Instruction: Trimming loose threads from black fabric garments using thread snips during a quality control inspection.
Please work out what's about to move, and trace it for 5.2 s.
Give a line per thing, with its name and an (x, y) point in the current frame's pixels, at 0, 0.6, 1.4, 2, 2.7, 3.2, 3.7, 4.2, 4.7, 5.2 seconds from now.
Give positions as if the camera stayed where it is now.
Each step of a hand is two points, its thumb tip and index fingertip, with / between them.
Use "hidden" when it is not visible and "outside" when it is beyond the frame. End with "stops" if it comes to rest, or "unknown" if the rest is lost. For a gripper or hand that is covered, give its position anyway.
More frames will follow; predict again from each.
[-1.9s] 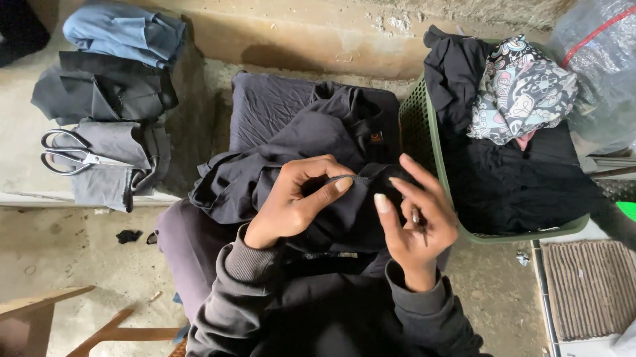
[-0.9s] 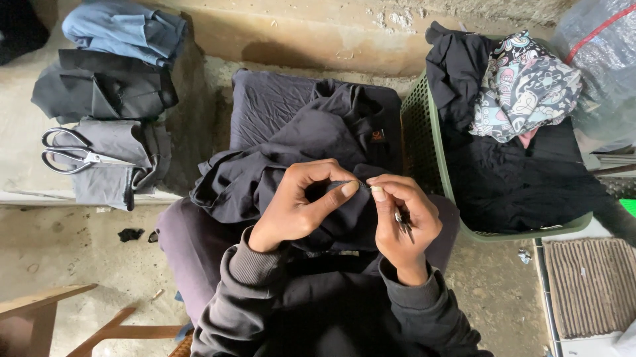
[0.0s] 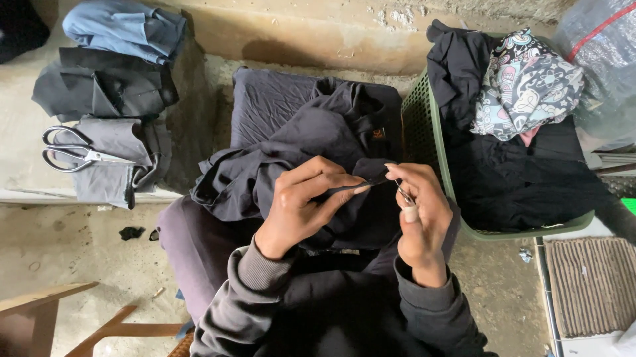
dark charcoal T-shirt with orange label: (308, 152) (307, 156) (306, 157) (307, 157) (307, 156) (314, 161) (311, 168) (309, 168) stops
small metal thread snips: (404, 193) (391, 195) (392, 196) (392, 196) (406, 194) (429, 211) (426, 216) (414, 223) (405, 199) (395, 200)
left hand: (359, 186)/(362, 181) (359, 186)/(360, 187) (363, 189)/(363, 189) (363, 189)/(363, 189) (355, 197)/(355, 199) (338, 197)/(339, 182) (302, 181)/(303, 184) (285, 171)/(286, 189) (275, 164)/(279, 188) (324, 194)/(306, 188)
right hand: (407, 203)/(391, 172) (387, 195)/(384, 182) (385, 193)/(385, 183) (385, 192)/(383, 185) (368, 208)/(369, 194) (407, 173)/(404, 177) (420, 172)/(418, 183) (414, 175)/(407, 181) (376, 185)/(383, 154) (361, 187)/(362, 181)

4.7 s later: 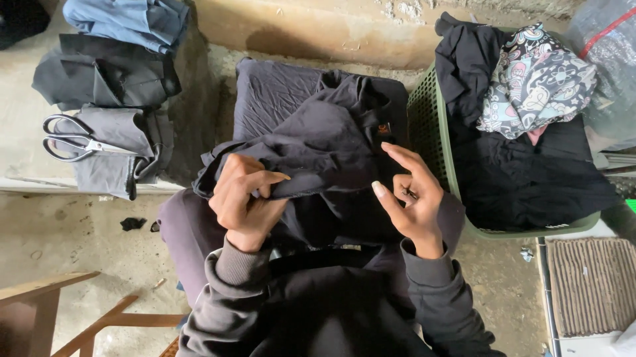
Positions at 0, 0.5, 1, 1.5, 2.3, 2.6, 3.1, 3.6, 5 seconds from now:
dark charcoal T-shirt with orange label: (313, 159) (310, 160) (313, 162) (312, 165) (303, 154) (304, 158) (306, 158) (306, 149) (307, 86)
small metal thread snips: (411, 194) (400, 196) (426, 195) (421, 195) (421, 205) (429, 201) (415, 199) (413, 200) (416, 125)
left hand: (280, 156)/(283, 181) (329, 187)/(310, 181) (310, 198)/(289, 196) (207, 143)/(191, 158) (362, 211)/(364, 195) (361, 190)/(365, 189) (368, 184)/(374, 179) (371, 175)/(373, 169) (367, 119)/(367, 115)
right hand: (382, 180)/(390, 148) (366, 181)/(368, 175) (398, 170)/(413, 177) (382, 204)/(391, 186) (373, 203)/(381, 188) (378, 185)/(390, 171) (370, 175)/(374, 168) (380, 168)/(388, 171) (438, 125)/(400, 103)

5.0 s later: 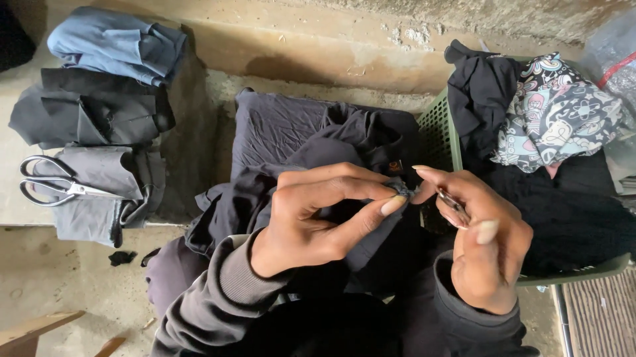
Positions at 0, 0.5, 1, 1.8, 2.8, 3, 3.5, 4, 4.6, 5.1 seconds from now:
dark charcoal T-shirt with orange label: (320, 161) (316, 161) (318, 164) (325, 165) (350, 224) (345, 229) (336, 238) (346, 237) (326, 198) (333, 195)
small metal thread snips: (452, 205) (422, 190) (419, 192) (419, 191) (427, 196) (429, 199) (429, 225) (464, 216) (444, 215) (489, 189)
left hand: (395, 205)/(394, 199) (395, 202)/(393, 194) (402, 204)/(397, 197) (402, 207)/(399, 196) (364, 195)/(362, 196) (348, 207)/(349, 202) (343, 206)/(290, 242) (347, 209)/(344, 237) (375, 234)/(377, 225) (369, 224)/(373, 213)
right hand: (490, 222)/(427, 168) (434, 195)/(423, 178) (431, 195)/(415, 192) (429, 191)/(418, 202) (380, 199)/(402, 220) (381, 198)/(399, 220) (371, 231)/(382, 194) (418, 177)/(419, 187) (388, 202)/(388, 216) (444, 162)/(431, 187)

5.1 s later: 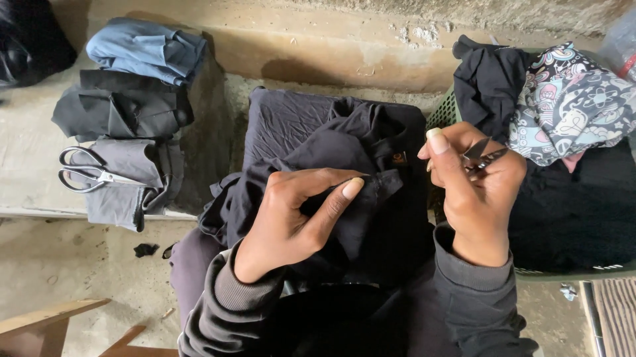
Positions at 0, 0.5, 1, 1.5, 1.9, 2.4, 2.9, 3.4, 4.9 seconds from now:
small metal thread snips: (479, 159) (439, 184) (434, 182) (470, 165) (439, 187) (480, 164) (449, 197) (415, 199) (410, 200)
left hand: (359, 187)/(365, 181) (358, 185)/(368, 175) (371, 193)/(372, 182) (369, 190)/(371, 179) (366, 191)/(373, 182) (368, 187)/(369, 180) (373, 198)/(372, 184) (374, 199)/(374, 191) (379, 205)/(379, 198)
right hand: (434, 134)/(425, 161) (380, 186)/(384, 179) (383, 173)/(389, 183) (426, 146)/(410, 167) (386, 180)/(386, 183) (430, 139)/(429, 170) (379, 194)/(389, 184) (421, 203)/(399, 167) (406, 206)/(405, 183)

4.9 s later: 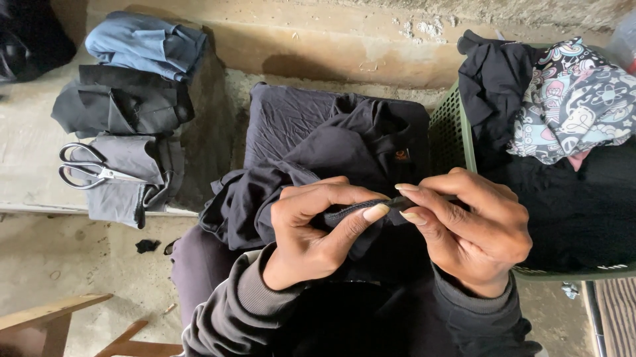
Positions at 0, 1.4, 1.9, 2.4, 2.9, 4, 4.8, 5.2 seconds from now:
dark charcoal T-shirt with orange label: (326, 167) (330, 192) (341, 194) (351, 206) (350, 219) (315, 194) (331, 162) (336, 185)
small metal thread snips: (412, 202) (398, 193) (446, 168) (458, 168) (428, 196) (437, 156) (456, 151) (401, 181)
left hand: (381, 207)/(381, 199) (318, 124)/(317, 121) (389, 211)/(374, 161) (368, 180)/(363, 180) (376, 199)/(375, 178) outside/(408, 345) (363, 190)/(343, 208) (347, 138)/(335, 172)
right hand: (409, 208)/(407, 184) (357, 206)/(389, 205) (400, 170)/(395, 165) (408, 167)/(404, 156) (383, 195)/(373, 185) (391, 157)/(387, 148) (411, 144)/(404, 135) (353, 197)/(372, 195)

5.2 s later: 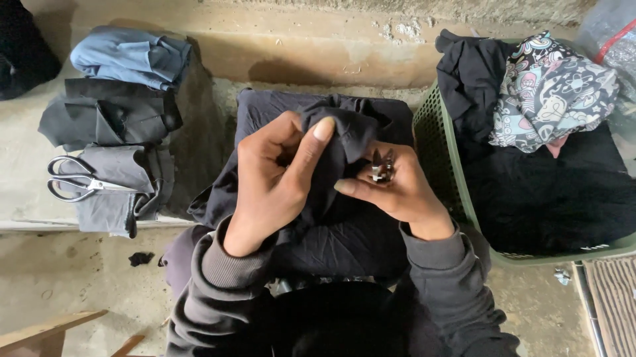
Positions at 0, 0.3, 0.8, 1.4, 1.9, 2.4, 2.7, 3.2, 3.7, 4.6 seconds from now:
dark charcoal T-shirt with orange label: (318, 174) (315, 166) (298, 166) (297, 174) (302, 169) (303, 171) (303, 171) (308, 171) (301, 170) (299, 163)
small metal thread snips: (382, 168) (392, 161) (386, 184) (390, 198) (446, 178) (435, 165) (420, 189) (365, 210) (459, 153) (372, 174)
left hand: (323, 125)/(315, 159) (318, 98)/(276, 135) (303, 102)/(282, 141) (309, 110)/(302, 138) (297, 104)/(283, 136) (313, 113)/(308, 142) (310, 106)/(305, 138) (315, 108)/(292, 140) (303, 105)/(290, 138) (273, 95)/(278, 124)
right hand: (337, 186)/(355, 183) (358, 157)/(376, 170) (340, 175)/(377, 136) (347, 165)/(350, 156) (421, 140)/(411, 163) (399, 130)/(390, 139) (387, 160)/(390, 159) (348, 165)/(348, 157) (432, 123)/(423, 153) (334, 175)/(339, 167)

